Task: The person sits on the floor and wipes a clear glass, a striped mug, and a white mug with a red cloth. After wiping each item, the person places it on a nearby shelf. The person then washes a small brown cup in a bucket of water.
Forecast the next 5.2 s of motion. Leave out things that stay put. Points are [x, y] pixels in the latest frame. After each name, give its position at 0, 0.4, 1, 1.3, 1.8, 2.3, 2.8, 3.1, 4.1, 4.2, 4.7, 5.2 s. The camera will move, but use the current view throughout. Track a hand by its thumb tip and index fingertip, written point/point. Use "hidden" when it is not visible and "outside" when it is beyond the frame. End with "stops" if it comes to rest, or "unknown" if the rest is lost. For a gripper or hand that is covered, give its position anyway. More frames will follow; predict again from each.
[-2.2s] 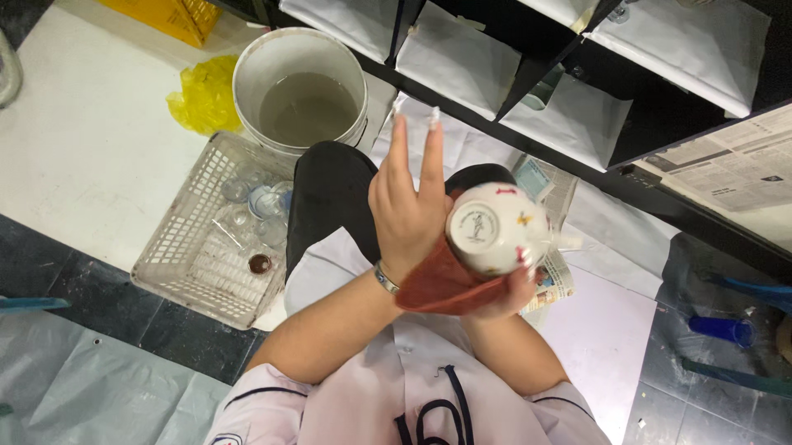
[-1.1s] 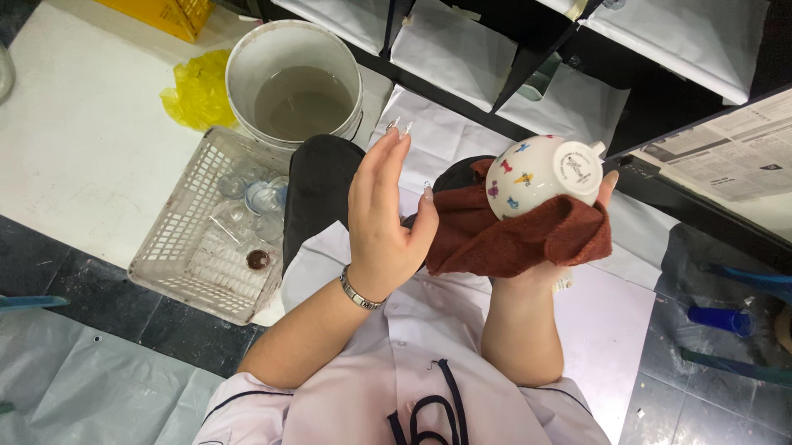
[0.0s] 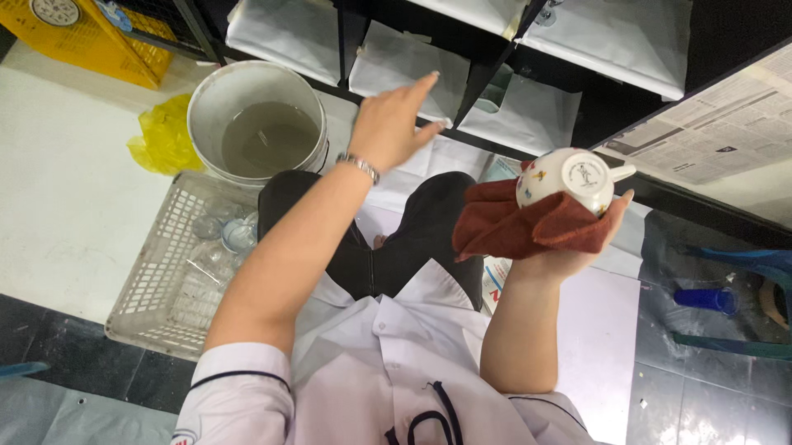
white mug with colorful prints: [566, 183] [562, 190] [438, 228] hidden hidden hidden [390, 234] [390, 235] [495, 160] [548, 118] [640, 17] outside
red cloth: [532, 225] [528, 237] [447, 263] [479, 250] [460, 245] [469, 242] [426, 236] [469, 244] [451, 248] [486, 219] [572, 114] [567, 121]
left hand: [440, 129]/[431, 75] [458, 183]/[457, 125] [405, 235]/[440, 185] [404, 249]/[421, 185] [451, 285]/[389, 185] [446, 255]/[421, 189] [396, 223]/[357, 178] [420, 249]/[349, 173] [366, 211]/[390, 210] [361, 218]/[375, 219] [342, 232]/[350, 231] [348, 247]/[354, 247]
right hand: [634, 202]/[593, 157] [624, 211]/[574, 164] [463, 273]/[441, 231] [482, 285]/[474, 233] [464, 274]/[463, 223] [479, 235]/[475, 209] [417, 281]/[418, 246] [488, 236]/[464, 205] [486, 188]/[491, 181] [537, 151]/[543, 159] [633, 57]/[620, 65] [615, 51]/[616, 54]

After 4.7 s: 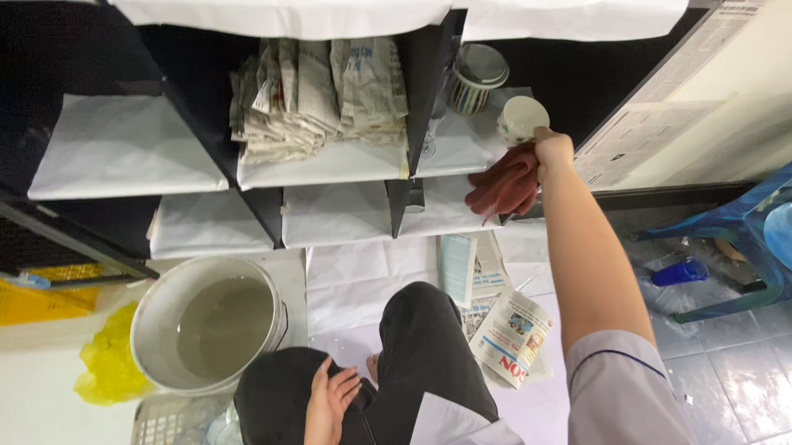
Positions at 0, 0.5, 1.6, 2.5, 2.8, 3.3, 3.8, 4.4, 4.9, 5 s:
white mug with colorful prints: [522, 120] [527, 94] [493, 127] stops
red cloth: [504, 184] [502, 190] [344, 365] [335, 370] [350, 364] [355, 366] [358, 368] [344, 373] [346, 361] [344, 362]
left hand: [319, 371]/[330, 360] [332, 377]/[340, 371] [341, 343]/[359, 334] [336, 346]/[349, 334] [344, 356]/[356, 349] [347, 359]/[358, 353] [348, 360]/[357, 352] [326, 358]/[348, 349] [331, 355]/[345, 343] [331, 355]/[344, 343]
right hand: [536, 126]/[528, 132] [519, 123]/[522, 122] [351, 344]/[329, 344] [340, 334]/[319, 342] [351, 330]/[337, 341] [349, 334]/[339, 342] [355, 333]/[346, 336] [342, 358]/[344, 328] [349, 359]/[342, 347] [349, 359]/[343, 349]

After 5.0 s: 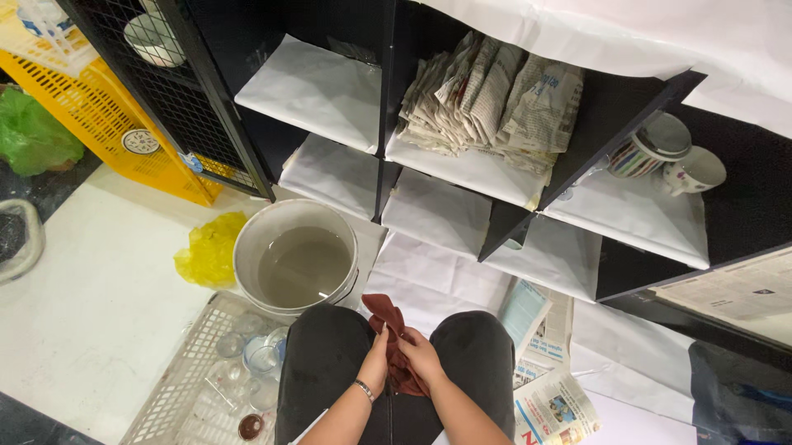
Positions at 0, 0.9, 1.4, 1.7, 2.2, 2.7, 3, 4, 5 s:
red cloth: [391, 340] [396, 338] [391, 333] [393, 322] [401, 310] [353, 361] [312, 405] [429, 348] [426, 313]
left hand: [383, 329]/[393, 324] [381, 324]/[393, 325] [377, 311]/[388, 309] [379, 313]/[389, 310] [400, 327]/[397, 306] [291, 402]/[305, 393] outside [423, 359]/[412, 318] [384, 321]/[404, 319]
right hand: [398, 338]/[393, 328] [396, 331]/[392, 326] [397, 307]/[394, 308] [408, 300]/[398, 299] [406, 295]/[401, 290] [395, 345]/[395, 336] [374, 384]/[378, 369] [420, 332]/[415, 335] [443, 304]/[424, 308]

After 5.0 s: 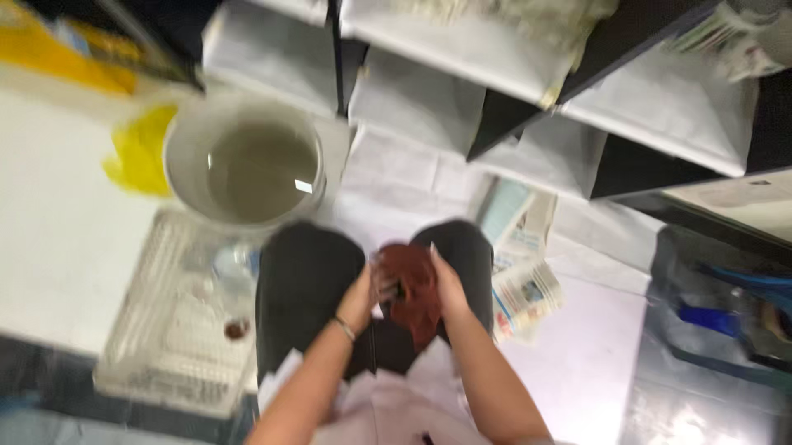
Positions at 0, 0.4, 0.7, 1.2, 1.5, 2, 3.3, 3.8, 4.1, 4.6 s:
red cloth: [410, 287] [412, 296] [397, 311] [331, 360] [335, 354] [343, 357] [268, 365] [266, 349] stops
small brown cup: [235, 330] [235, 330] [235, 330] [235, 330] [235, 330] [235, 330] [189, 349] [294, 359] [301, 358] [304, 377]
left hand: [365, 278]/[388, 274] [331, 288]/[369, 279] [252, 335]/[291, 319] [291, 372]/[298, 377] [309, 374]/[307, 379] [312, 373]/[310, 370] [222, 383]/[198, 367] outside/[219, 444] outside outside
right hand: [430, 267]/[410, 268] [426, 265]/[416, 262] [401, 292]/[396, 282] [336, 343]/[334, 338] [346, 337]/[343, 333] [357, 338]/[354, 333] [287, 374]/[284, 345] [296, 390]/[285, 369] [316, 381]/[309, 354] [318, 442]/[342, 338]

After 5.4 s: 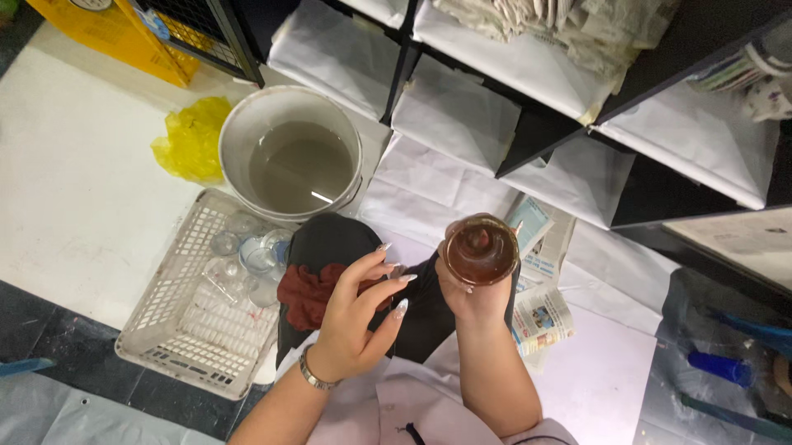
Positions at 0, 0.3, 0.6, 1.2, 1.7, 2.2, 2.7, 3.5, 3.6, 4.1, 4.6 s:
small brown cup: [480, 250] [487, 255] [467, 264] [378, 274] [311, 209] [323, 221] [327, 221] [332, 220] [334, 219] [337, 233] [343, 211]
left hand: [398, 307]/[402, 281] [399, 304]/[406, 278] [412, 310]/[392, 256] [409, 297]/[362, 237] [325, 221]/[304, 189] [331, 235]/[316, 210] [330, 231]/[321, 214] [332, 231]/[329, 207] [332, 230]/[329, 205] [338, 234]/[329, 234] [352, 217]/[348, 219]
right hand: [507, 228]/[476, 233] [501, 239]/[478, 259] [484, 231]/[453, 256] [412, 243]/[379, 250] [458, 257]/[448, 263] [428, 268]/[420, 260] [370, 237]/[364, 221] [346, 231]/[338, 229] [345, 233]/[339, 230] [340, 244]/[340, 229] [343, 195]/[354, 209]

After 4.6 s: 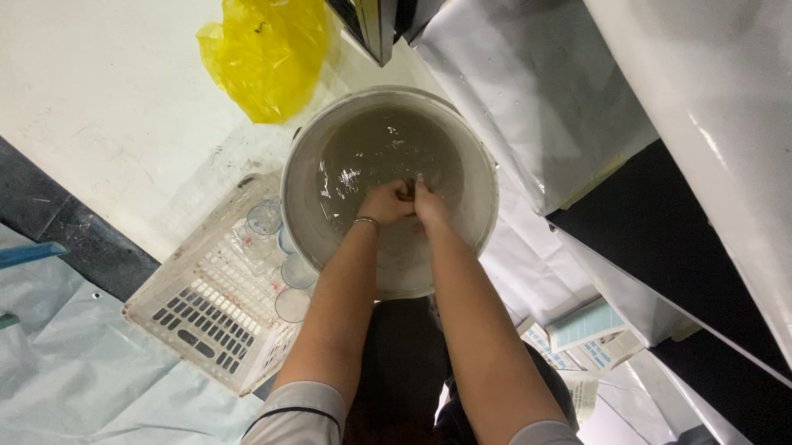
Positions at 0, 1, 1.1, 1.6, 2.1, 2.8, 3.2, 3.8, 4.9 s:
small brown cup: [406, 190] [399, 196] [396, 194] [418, 193] [402, 203] [424, 185] [397, 181] hidden [391, 178]
left hand: [416, 208]/[404, 199] [401, 210]/[398, 201] [402, 204]/[396, 195] [418, 206]/[414, 196] [398, 199]/[390, 191] [407, 188]/[406, 183] [386, 158]/[393, 166] [380, 189]/[357, 183] [387, 156]/[391, 157]
right hand: [419, 176]/[418, 189] [401, 186]/[417, 192] [404, 183]/[424, 188] [436, 174]/[424, 194] [426, 178]/[431, 192] [424, 183]/[433, 173] [400, 179]/[415, 161] [404, 192]/[420, 176] [421, 187]/[428, 174]

